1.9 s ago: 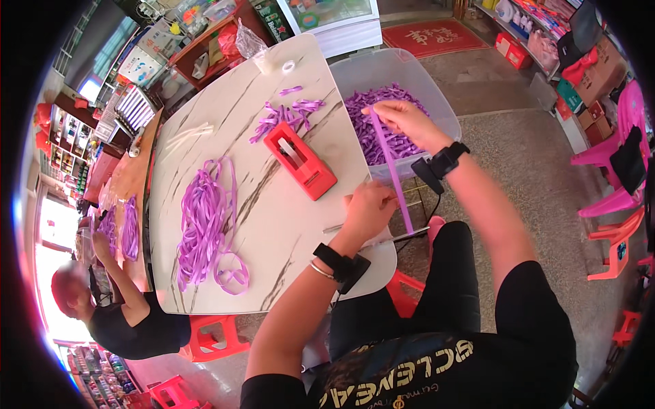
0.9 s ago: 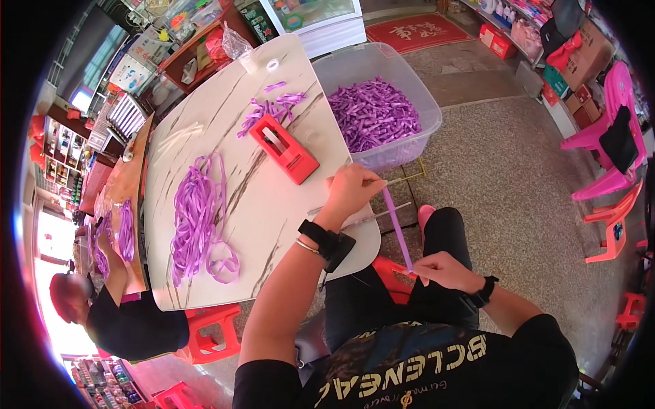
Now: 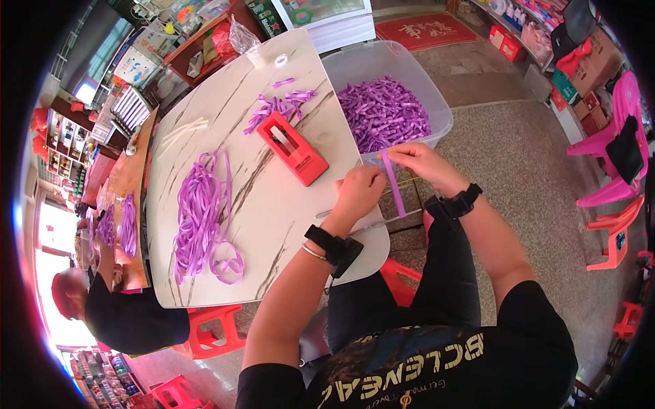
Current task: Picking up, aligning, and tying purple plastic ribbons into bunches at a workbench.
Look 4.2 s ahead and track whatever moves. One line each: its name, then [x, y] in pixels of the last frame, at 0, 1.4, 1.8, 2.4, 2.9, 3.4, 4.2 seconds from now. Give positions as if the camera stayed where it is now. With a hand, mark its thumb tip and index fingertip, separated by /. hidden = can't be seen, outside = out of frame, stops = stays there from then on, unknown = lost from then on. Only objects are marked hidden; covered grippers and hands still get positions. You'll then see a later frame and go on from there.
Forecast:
purple ribbon: [394, 185] [398, 199] stops
left hand: [382, 178]/[378, 181] [391, 186]/[384, 185] [392, 187]/[384, 186] [393, 187]/[388, 185] [393, 185]/[384, 181] [392, 187]/[386, 184] [389, 223]/[397, 229]
right hand: [390, 156]/[382, 160] [407, 205]/[403, 209] [399, 215]/[395, 214] [400, 212]/[397, 212] [400, 196]/[399, 196] [404, 211]/[404, 213] [404, 216]/[405, 221]

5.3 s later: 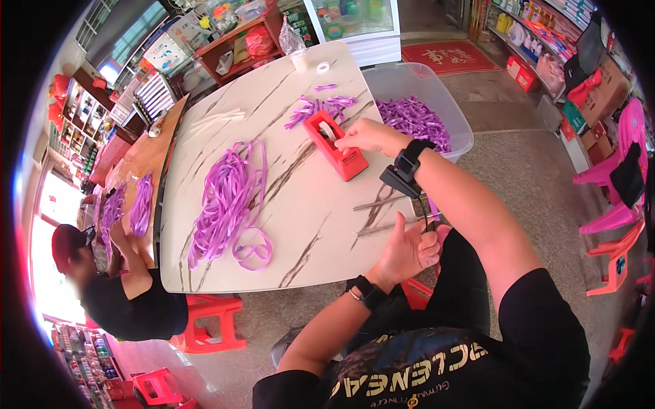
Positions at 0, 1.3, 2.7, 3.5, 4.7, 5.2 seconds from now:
right hand: [336, 145]/[342, 150] [394, 172]/[400, 173] [434, 195]/[443, 190] [416, 205]/[410, 209] [432, 191]/[428, 205] [429, 199]/[432, 203]

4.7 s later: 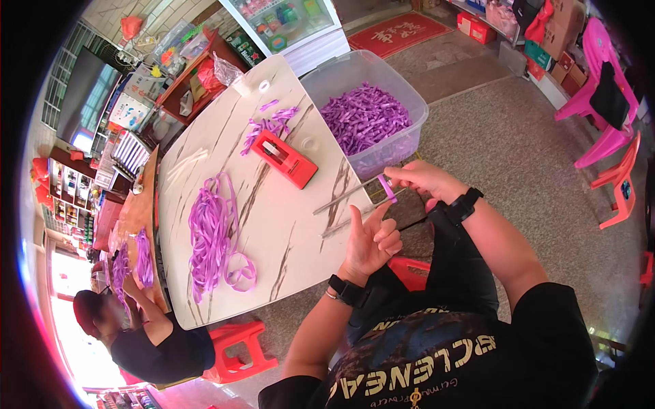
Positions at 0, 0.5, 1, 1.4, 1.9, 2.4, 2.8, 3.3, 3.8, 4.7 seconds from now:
right hand: [389, 173]/[392, 188] [389, 182]/[396, 185] [395, 178]/[394, 187] [393, 186]/[387, 193] [379, 197]/[377, 203] [379, 189]/[377, 201] [385, 181]/[402, 187] [392, 184]/[394, 189] [381, 189]/[376, 198] [384, 177]/[386, 188]

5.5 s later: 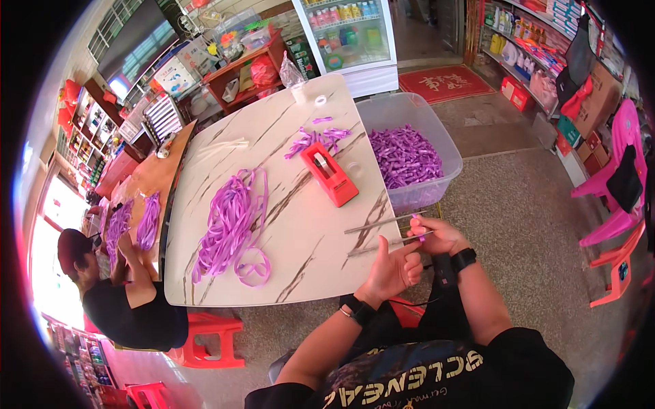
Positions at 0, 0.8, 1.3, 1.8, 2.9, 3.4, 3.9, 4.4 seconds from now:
purple ribbon: [420, 228] [489, 250] [442, 262] [402, 260] [286, 177] stops
left hand: [380, 234]/[426, 243] [419, 251]/[434, 239] [420, 268]/[426, 256] [386, 269]/[389, 256] [269, 160]/[266, 147] [38, 197]/[43, 160] unknown
right hand: [417, 216]/[418, 225] [485, 236]/[475, 255] [451, 257]/[435, 265] [412, 265]/[411, 251] [354, 281]/[359, 276] [357, 265]/[353, 263] [364, 263]/[361, 263] [364, 265]/[361, 264]

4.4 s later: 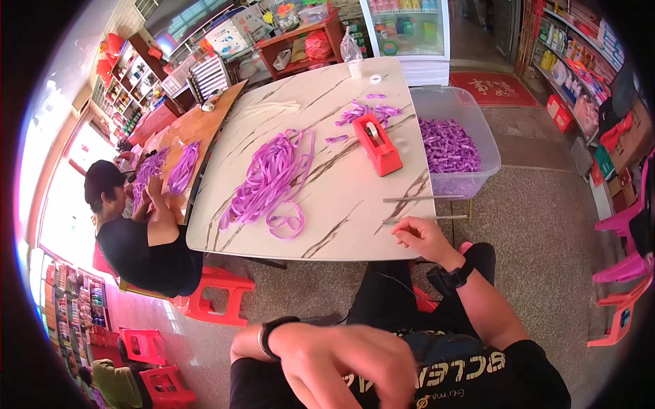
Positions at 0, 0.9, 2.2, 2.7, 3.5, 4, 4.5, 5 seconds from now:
purple ribbon loop: [286, 220] [286, 220] [286, 220] [286, 220] [284, 218] [337, 220] [344, 219] [343, 221]
long purple ribbon loop: [311, 155] [311, 155] [311, 155] [311, 155] [317, 165] [341, 168] stops
left hand: outside [334, 152]/[331, 155] [297, 161]/[294, 166] [298, 188]/[287, 182] [333, 223]/[318, 198] [326, 186]/[312, 169] [342, 207]/[339, 193] [334, 207]/[336, 202]

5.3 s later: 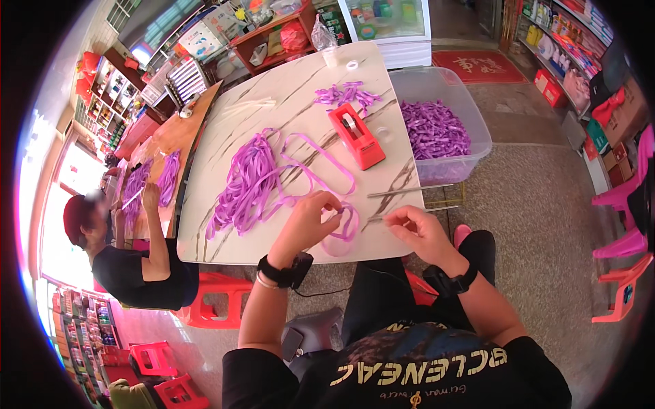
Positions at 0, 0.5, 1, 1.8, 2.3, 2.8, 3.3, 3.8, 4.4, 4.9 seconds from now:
purple ribbon loop: [341, 227] [446, 239] [463, 231] [467, 230] [479, 235] [489, 201] [465, 213] [433, 226] [444, 244] [454, 244]
left hand: [335, 215]/[336, 209] [423, 236]/[433, 217] [448, 225]/[460, 216] [463, 228]/[468, 212] [482, 232]/[480, 235] [491, 212]/[491, 210] [467, 169]/[476, 185] [405, 185]/[408, 206] [391, 244]/[387, 253] [397, 246]/[392, 257]
right hand: [394, 229]/[390, 223] [453, 244]/[449, 234] [493, 245]/[480, 246] [484, 237]/[481, 234] [510, 224]/[509, 214] [486, 231]/[478, 216] [465, 279]/[458, 276] [478, 275]/[476, 270] [494, 264]/[510, 230] [490, 259]/[522, 214]

